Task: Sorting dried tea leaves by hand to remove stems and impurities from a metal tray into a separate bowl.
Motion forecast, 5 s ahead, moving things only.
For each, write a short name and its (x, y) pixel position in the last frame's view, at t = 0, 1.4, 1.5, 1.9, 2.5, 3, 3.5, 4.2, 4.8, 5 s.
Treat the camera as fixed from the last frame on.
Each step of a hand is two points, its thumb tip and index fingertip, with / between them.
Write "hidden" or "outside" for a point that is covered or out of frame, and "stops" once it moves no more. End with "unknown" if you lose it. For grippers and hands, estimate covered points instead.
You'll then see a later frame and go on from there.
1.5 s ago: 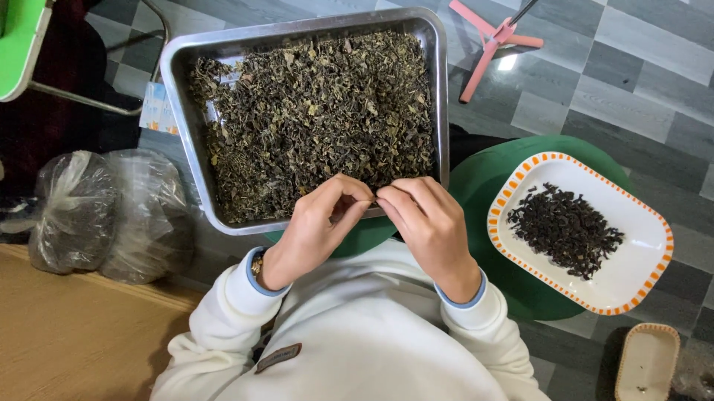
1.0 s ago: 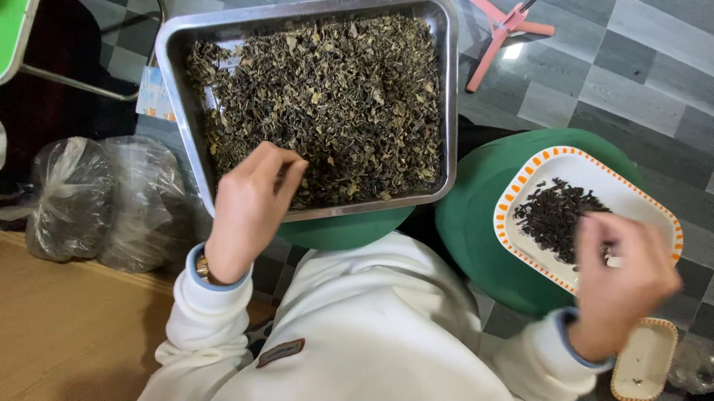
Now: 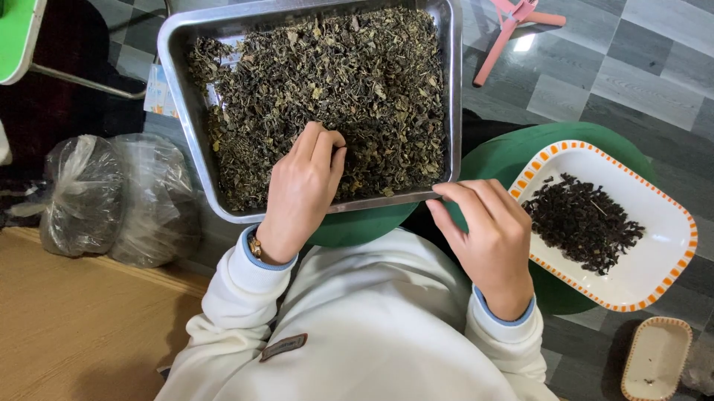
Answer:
thin dark tea stem: hidden hidden hidden hidden (366, 168) (391, 166) (574, 210) hidden hidden hidden
left hand: (340, 146)/(338, 145) (357, 165)/(359, 164) (357, 163)/(361, 164) (352, 166)/(369, 161) (355, 170)/(354, 157) (342, 172)/(349, 163) (309, 155)/(317, 146) (341, 145)/(347, 136) (352, 145)/(351, 140) (352, 144)/(351, 139)
right hand: (431, 192)/(437, 188) (372, 162)/(361, 162) (370, 160)/(361, 164) (372, 157)/(366, 165) (375, 156)/(372, 162) (390, 160)/(389, 163) (581, 206)/(578, 210) (575, 215)/(585, 236) (376, 147)/(377, 138) (373, 147)/(374, 133)

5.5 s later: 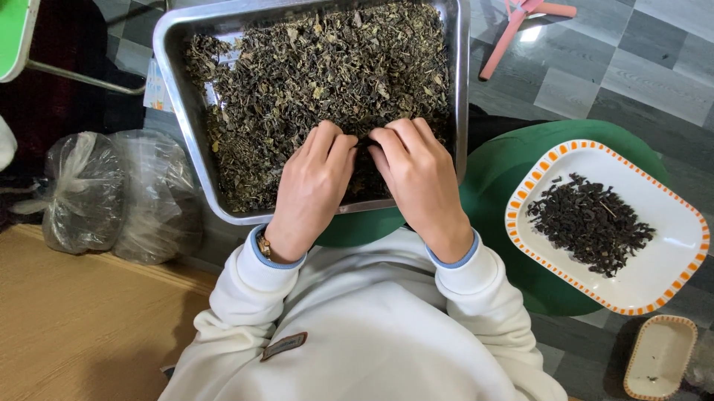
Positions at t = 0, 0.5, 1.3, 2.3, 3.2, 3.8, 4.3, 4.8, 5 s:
left hand: (349, 147)/(351, 146) (342, 147)/(341, 144) (314, 139)/(316, 138) (348, 150)/(348, 143) (339, 145)/(339, 137) (385, 174)/(384, 165) (408, 189)/(408, 175) (379, 134)/(378, 132) (367, 131)/(385, 120)
right hand: (374, 143)/(374, 136) (373, 141)/(372, 142) (369, 140)/(371, 140) (362, 141)/(359, 141) (364, 145)/(368, 146) (389, 171)/(371, 154) (412, 169)/(392, 165) (604, 227)/(580, 238) (629, 233)/(615, 237)

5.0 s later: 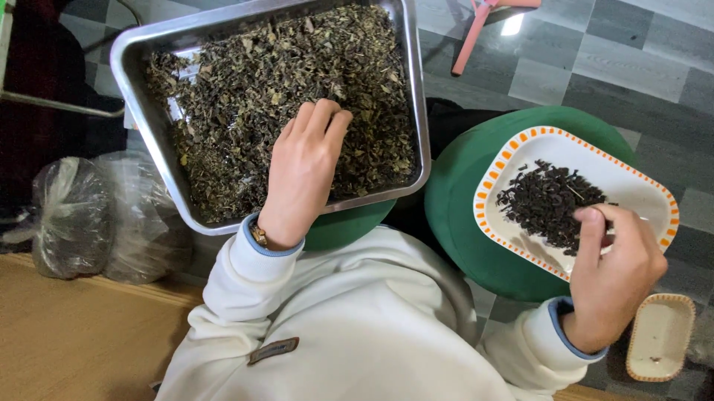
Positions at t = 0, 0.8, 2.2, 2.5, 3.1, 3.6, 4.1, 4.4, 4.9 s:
dried tea leaf piece: hidden hidden (339, 163) (347, 161) (350, 149) hidden hidden hidden hidden
left hand: (330, 129)/(344, 117) (324, 131)/(327, 125) (336, 166)/(331, 151) (336, 159)/(340, 154) (333, 156)/(334, 150) (339, 175)/(351, 159) (214, 114)/(186, 80) (226, 114)/(216, 89) (259, 113)/(255, 90)
right hand: (596, 208)/(584, 214) (372, 156)/(384, 151) (349, 159)/(347, 160) (349, 159)/(348, 162) (361, 143)/(362, 142) (354, 165)/(357, 153) (522, 169)/(517, 169) (582, 189)/(577, 181) (537, 182)/(538, 180)

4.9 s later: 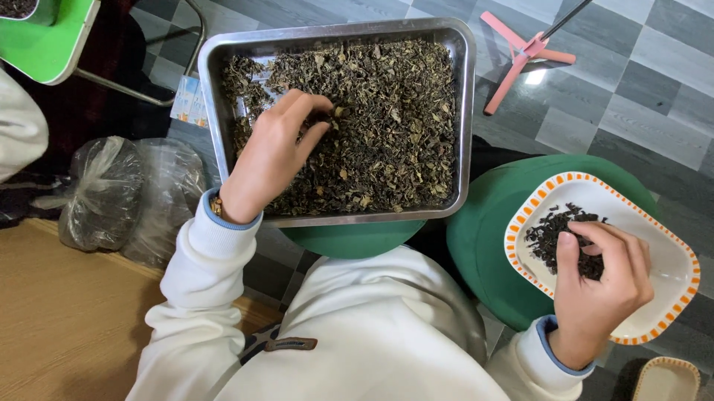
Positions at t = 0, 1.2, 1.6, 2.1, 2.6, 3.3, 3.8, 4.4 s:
left hand: (327, 126)/(329, 106) (388, 99)/(379, 98) (385, 141)/(382, 135) (383, 183)/(388, 183) (379, 200)/(382, 192) (322, 158)/(298, 154) (324, 154)/(312, 146) (347, 167)/(342, 162)
right hand: (573, 227)/(574, 225) (551, 224)/(552, 223) (484, 219)/(487, 217) (392, 190)/(386, 181) (388, 194)/(389, 196) (446, 185)/(457, 175) (374, 156)/(378, 149) (379, 155)/(381, 154)

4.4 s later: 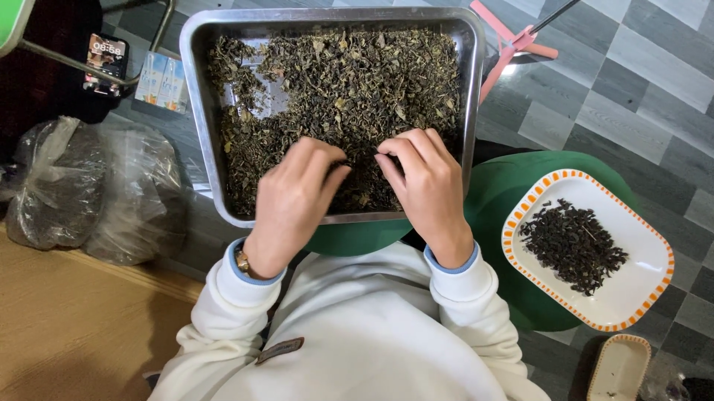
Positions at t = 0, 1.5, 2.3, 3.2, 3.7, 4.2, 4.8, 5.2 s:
left hand: (345, 165)/(340, 159) (369, 153)/(362, 170) (393, 195)/(399, 188) (267, 144)/(261, 123) (257, 155)/(269, 141) (247, 137)/(253, 133) (401, 206)/(402, 198) (501, 209)/(504, 212)
right hand: (379, 152)/(383, 152) (613, 243)/(605, 239) (405, 189)/(400, 190) (593, 243)/(593, 238) (578, 231)/(582, 216) (598, 166)/(591, 151) (418, 180)/(419, 173) (497, 210)/(495, 206)

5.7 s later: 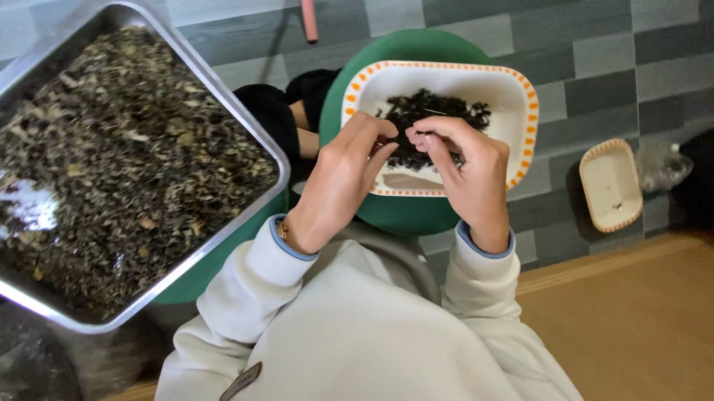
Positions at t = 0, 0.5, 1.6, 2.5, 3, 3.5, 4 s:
dried tea leaf piece: (402, 136) (421, 134) hidden hidden hidden hidden hidden
left hand: (397, 147)/(396, 137) (412, 150)/(410, 138) (390, 168)/(385, 162) (113, 236)/(45, 236) (126, 227)/(57, 213) (118, 233)/(58, 217) (61, 250)/(33, 244)
right hand: (429, 131)/(414, 127) (435, 132)/(432, 127) (446, 118)/(447, 115) (177, 199)/(146, 170) (125, 144)/(108, 133) (127, 140)/(121, 141) (312, 152)/(310, 154)

